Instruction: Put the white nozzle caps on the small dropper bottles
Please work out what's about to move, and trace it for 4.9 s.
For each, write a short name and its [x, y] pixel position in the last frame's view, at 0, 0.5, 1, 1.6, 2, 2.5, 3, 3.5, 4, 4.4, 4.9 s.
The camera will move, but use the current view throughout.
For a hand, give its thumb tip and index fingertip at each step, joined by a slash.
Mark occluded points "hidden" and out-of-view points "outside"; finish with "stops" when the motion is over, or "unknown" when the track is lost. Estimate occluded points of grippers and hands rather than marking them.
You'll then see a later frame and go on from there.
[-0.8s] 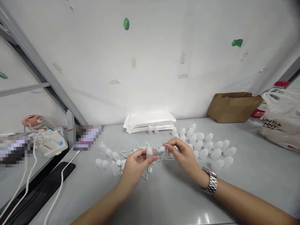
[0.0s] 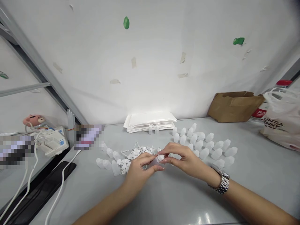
translucent dropper bottle: [155, 161] [154, 163] [156, 163] [156, 164] [156, 164] [157, 162] [155, 161] [167, 175] [160, 163] [158, 162] [157, 161]
white nozzle cap: [160, 157] [161, 159] [162, 159] [162, 161] [162, 162] [162, 160] [161, 159] [172, 176] [164, 160] [162, 158] [161, 157]
left hand: [163, 166]/[163, 162] [161, 166]/[163, 160] [160, 164]/[161, 156] [160, 166]/[162, 158] [160, 165]/[161, 158] [158, 165]/[160, 156] [156, 163]/[158, 155] [165, 178]/[170, 170] [161, 167]/[164, 157] [160, 164]/[163, 164] [159, 163]/[163, 162]
right hand: [164, 158]/[157, 155] [164, 160]/[158, 154] [163, 163]/[164, 158] [163, 162]/[167, 163] [163, 162]/[166, 164] [161, 162]/[166, 165] [164, 147]/[168, 159] [162, 147]/[162, 150] [169, 142]/[169, 148] [167, 145]/[168, 152] [166, 146]/[169, 153]

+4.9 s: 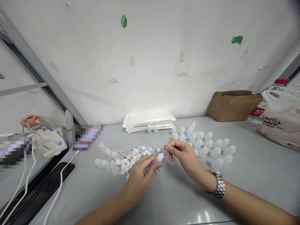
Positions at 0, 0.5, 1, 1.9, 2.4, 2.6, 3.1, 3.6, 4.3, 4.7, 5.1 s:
translucent dropper bottle: [156, 161] [156, 162] [157, 163] [161, 129] stops
white nozzle cap: [160, 157] [160, 159] [160, 160] [161, 123] [160, 126] stops
translucent dropper bottle: [175, 136] [175, 136] [175, 136] [175, 136] [175, 136] [175, 136] [167, 143] [151, 152] [151, 150] [159, 158] [161, 161]
thin white cap tether: hidden hidden hidden [164, 158] [164, 158] [164, 158] [164, 158] [164, 155] [166, 145] [169, 139] [164, 143]
left hand: [158, 163]/[162, 161] [159, 164]/[162, 165] [160, 164]/[162, 166] [151, 155]/[152, 147] [149, 154]/[152, 147] [147, 152]/[151, 146] [151, 154]/[150, 142] [153, 155]/[154, 150] [154, 153]/[154, 150] [161, 162]/[161, 157] [163, 166]/[164, 161]
right hand: [165, 145]/[168, 153] [165, 147]/[167, 155] [163, 151]/[166, 159] [160, 120]/[161, 124] [171, 115]/[172, 121] [174, 129]/[177, 130] [168, 140]/[168, 142] [168, 151]/[165, 153] [175, 143]/[169, 144] [168, 147]/[168, 147] [163, 152]/[163, 153]

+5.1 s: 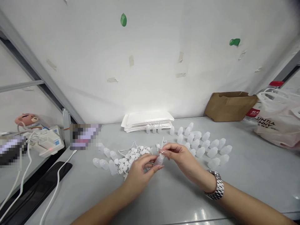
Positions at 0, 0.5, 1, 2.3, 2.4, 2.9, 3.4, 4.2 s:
translucent dropper bottle: [159, 160] [157, 160] [157, 160] [143, 147] [144, 148] [146, 151] [152, 157] [154, 162]
white nozzle cap: [158, 146] [158, 146] [158, 146] [158, 146] [154, 147] [153, 147] [147, 152] [151, 155]
thin white cap tether: [163, 142] [162, 145] [163, 146] [143, 132] [145, 134] [149, 136] [157, 142] [158, 144]
left hand: [161, 165]/[162, 160] [159, 163]/[161, 158] [159, 163]/[161, 158] [145, 148]/[143, 140] [146, 149]/[145, 142] [148, 153]/[150, 145] [154, 157]/[159, 157] [156, 157]/[161, 159]
right hand: [161, 151]/[161, 153] [160, 154]/[159, 155] [161, 155]/[159, 154] [160, 145]/[157, 141] [158, 145]/[156, 145] [158, 146]/[158, 146] [159, 150]/[157, 150] [159, 152]/[160, 156]

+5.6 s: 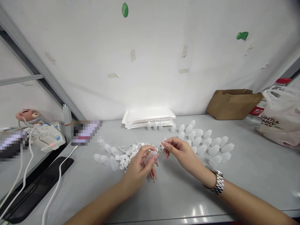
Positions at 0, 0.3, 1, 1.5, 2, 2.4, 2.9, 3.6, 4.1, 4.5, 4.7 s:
translucent dropper bottle: [150, 157] [151, 161] [150, 161] [150, 162] [151, 163] [150, 161] [151, 165] [152, 164] [151, 160] [150, 164] [150, 164]
white nozzle cap: [163, 144] [163, 144] [163, 145] [162, 146] [160, 152] [167, 162] [159, 156] [162, 161] [161, 154] [160, 157] [160, 158]
left hand: [155, 156]/[155, 152] [157, 160]/[154, 156] [156, 162]/[153, 156] [156, 163]/[150, 155] [157, 164]/[150, 157] [156, 161]/[148, 155] [157, 166]/[150, 157] [162, 167]/[156, 149] [157, 163]/[157, 155] [157, 166]/[155, 157] [158, 167]/[154, 157]
right hand: [163, 142]/[164, 148] [163, 142]/[164, 148] [163, 144]/[163, 149] [162, 146]/[162, 149] [160, 153]/[158, 151] [169, 165]/[165, 158] [161, 158]/[157, 156] [166, 158]/[159, 159] [164, 156]/[159, 153] [162, 159]/[157, 156] [163, 158]/[158, 156]

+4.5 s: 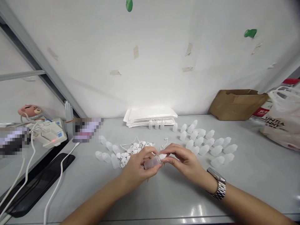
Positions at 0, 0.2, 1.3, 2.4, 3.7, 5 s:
white nozzle cap: [163, 156] [162, 157] [165, 147] [161, 153] [163, 160] [162, 156]
right hand: [164, 158]/[160, 155] [165, 158]/[160, 155] [167, 148]/[165, 147] [164, 155]/[161, 153] [166, 159]/[161, 158] [164, 157]/[161, 156]

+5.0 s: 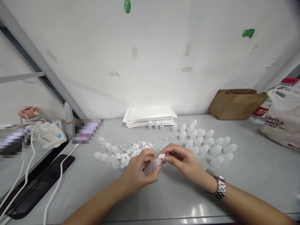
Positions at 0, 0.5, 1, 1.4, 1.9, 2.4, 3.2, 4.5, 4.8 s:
translucent dropper bottle: [152, 166] [153, 166] [153, 167] [153, 166] [153, 167] [153, 167] [152, 164] [153, 157] [152, 157]
left hand: [156, 169]/[156, 159] [157, 170]/[157, 159] [156, 171]/[156, 162] [157, 169]/[152, 165] [157, 171]/[157, 163] [158, 171]/[153, 161] [158, 165]/[151, 153] [153, 159]/[158, 153] [153, 159]/[154, 148]
right hand: [164, 158]/[161, 156] [163, 158]/[160, 156] [162, 159]/[160, 157] [162, 158]/[160, 157] [161, 158]/[159, 157] [161, 159]/[158, 157] [164, 160]/[160, 156] [165, 158]/[161, 154] [164, 158]/[163, 150]

